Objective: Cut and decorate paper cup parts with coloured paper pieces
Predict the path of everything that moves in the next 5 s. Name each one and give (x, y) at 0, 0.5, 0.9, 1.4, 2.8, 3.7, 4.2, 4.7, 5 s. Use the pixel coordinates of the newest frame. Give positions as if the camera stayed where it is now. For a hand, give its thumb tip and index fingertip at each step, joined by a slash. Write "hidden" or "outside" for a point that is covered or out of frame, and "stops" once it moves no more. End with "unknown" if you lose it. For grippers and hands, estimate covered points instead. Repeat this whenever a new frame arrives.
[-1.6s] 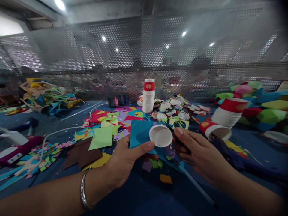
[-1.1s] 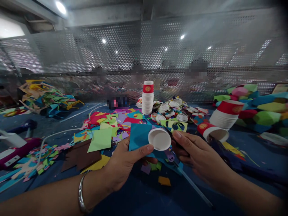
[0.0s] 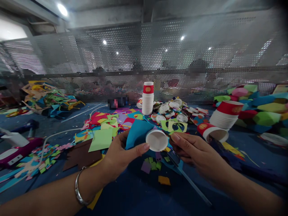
white paper cup base with purple tab: (157, 140) (155, 141) (154, 142) (153, 142) (152, 141) (156, 147) (156, 150) (154, 150) (154, 152)
blue paper piece: (140, 132) (138, 132) (138, 132) (137, 130) (137, 127) (142, 131) (144, 132) stops
small dark scissors: (171, 140) (170, 141) (170, 144) (171, 144) (170, 143) (171, 148) (170, 149) (169, 151) (169, 151)
left hand: (151, 144)/(146, 137) (150, 144)/(146, 134) (147, 144)/(144, 133) (147, 143)/(144, 136) (146, 141)/(146, 134) (151, 147)/(149, 138) (151, 150)/(153, 139) (148, 146)/(148, 142) (149, 145)/(149, 140)
right hand: (170, 134)/(177, 150) (170, 136)/(178, 152) (169, 137)/(177, 152) (169, 137)/(177, 152) (169, 136)/(177, 153) (168, 140)/(177, 156) (167, 142)/(175, 157) (167, 142)/(178, 157) (167, 144)/(179, 159)

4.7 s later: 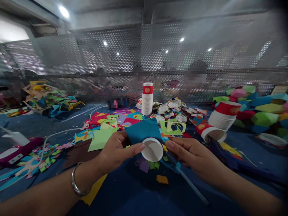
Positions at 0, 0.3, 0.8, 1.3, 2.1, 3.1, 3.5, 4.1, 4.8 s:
blue paper piece: (144, 131) (144, 131) (145, 132) (146, 132) (150, 127) (151, 128) (152, 130) (151, 132) (150, 132)
left hand: (146, 145)/(147, 141) (147, 144)/(148, 139) (148, 146)/(148, 140) (151, 158)/(153, 151) (149, 151)/(150, 146) (149, 153)/(149, 147) (148, 154)/(149, 149) (148, 154)/(148, 149) (147, 151)/(143, 151)

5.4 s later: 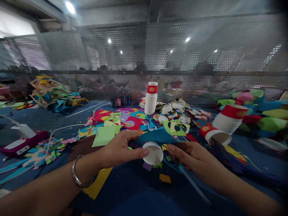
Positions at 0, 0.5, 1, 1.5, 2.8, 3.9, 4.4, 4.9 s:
white paper cup base with purple tab: (153, 154) (152, 145) (153, 147) (157, 156) (155, 152) (152, 152) stops
blue paper piece: (156, 137) (159, 127) (158, 131) (160, 137) (161, 137) (160, 141) stops
left hand: (152, 153)/(149, 149) (151, 141)/(148, 139) (152, 147)/(140, 146) (155, 155)/(134, 151) (153, 155)/(148, 154) (151, 147)/(144, 149) (150, 148)/(147, 147) (151, 152)/(149, 139)
right hand: (165, 145)/(175, 161) (169, 141)/(180, 158) (167, 141)/(176, 158) (165, 145)/(177, 160) stops

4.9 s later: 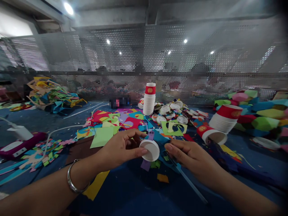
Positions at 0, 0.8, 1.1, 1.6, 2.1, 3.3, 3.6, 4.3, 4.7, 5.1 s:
white paper cup base with purple tab: (149, 151) (150, 148) (146, 139) (150, 149) (153, 154) (152, 147) (153, 148) (152, 148) (153, 151) (152, 153)
blue paper piece: (158, 140) (158, 136) (156, 131) (158, 139) (158, 140) (158, 137) (159, 138) (159, 141) (160, 143) (160, 145)
small dark scissors: (168, 153) (168, 148) (168, 145) (168, 145) (168, 149) (167, 145) (167, 146) (167, 148) (167, 150) (165, 151)
left hand: (149, 152)/(147, 139) (149, 150)/(146, 140) (145, 141)/(140, 138) (149, 151)/(145, 144) (148, 154)/(151, 137) (146, 146)/(146, 138) (146, 147)/(147, 140) (144, 147)/(150, 140) (147, 149)/(149, 140) (148, 150)/(143, 142)
right hand: (164, 144)/(176, 159) (166, 142)/(175, 158) (168, 139)/(174, 157) (168, 138)/(172, 156) (165, 143)/(173, 159) (168, 139)/(172, 157) (167, 139)/(173, 158) (166, 143)/(172, 159) (165, 146)/(175, 160) (164, 149)/(171, 161)

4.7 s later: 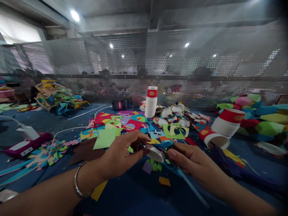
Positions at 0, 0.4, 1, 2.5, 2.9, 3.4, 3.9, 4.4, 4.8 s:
white paper cup base with purple tab: (155, 153) (154, 156) (152, 159) (150, 161) (144, 145) (150, 159) (147, 147) (145, 143) (146, 144)
blue paper piece: (162, 146) (162, 148) (159, 152) hidden hidden hidden hidden hidden hidden
small dark scissors: (168, 152) (167, 154) (166, 157) (166, 154) (165, 152) (166, 153) (165, 154) (169, 155) (172, 158)
left hand: (149, 151)/(151, 143) (150, 152)/(145, 144) (147, 155)/(146, 141) (146, 158)/(146, 139) (141, 144)/(139, 127) (148, 155)/(148, 135) (146, 147)/(142, 132) (146, 145)/(142, 140) (145, 148)/(141, 140)
right hand: (167, 149)/(177, 163) (166, 152)/(172, 164) (164, 155)/(171, 166) (164, 151)/(175, 164) (163, 152)/(168, 162) (164, 150)/(171, 162) (160, 154)/(167, 162) (164, 155)/(170, 160) (171, 146)/(173, 152)

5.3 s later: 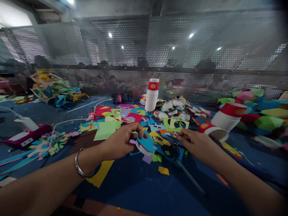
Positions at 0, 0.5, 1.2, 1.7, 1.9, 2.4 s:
white paper cup base with purple tab: (144, 148) (146, 156) hidden hidden hidden hidden
blue paper piece: (147, 143) (148, 150) (155, 154) (158, 145) (158, 144) (153, 137)
left hand: (140, 149)/(140, 139) (139, 152)/(140, 146) (151, 151)/(150, 145) (157, 150)/(152, 131) (160, 152)/(152, 131) (152, 140)/(148, 131)
right hand: (178, 136)/(179, 141) (178, 137)/(186, 143) (162, 153)/(163, 160) (163, 144)/(167, 152) (162, 142)/(165, 151) (164, 142)/(165, 149)

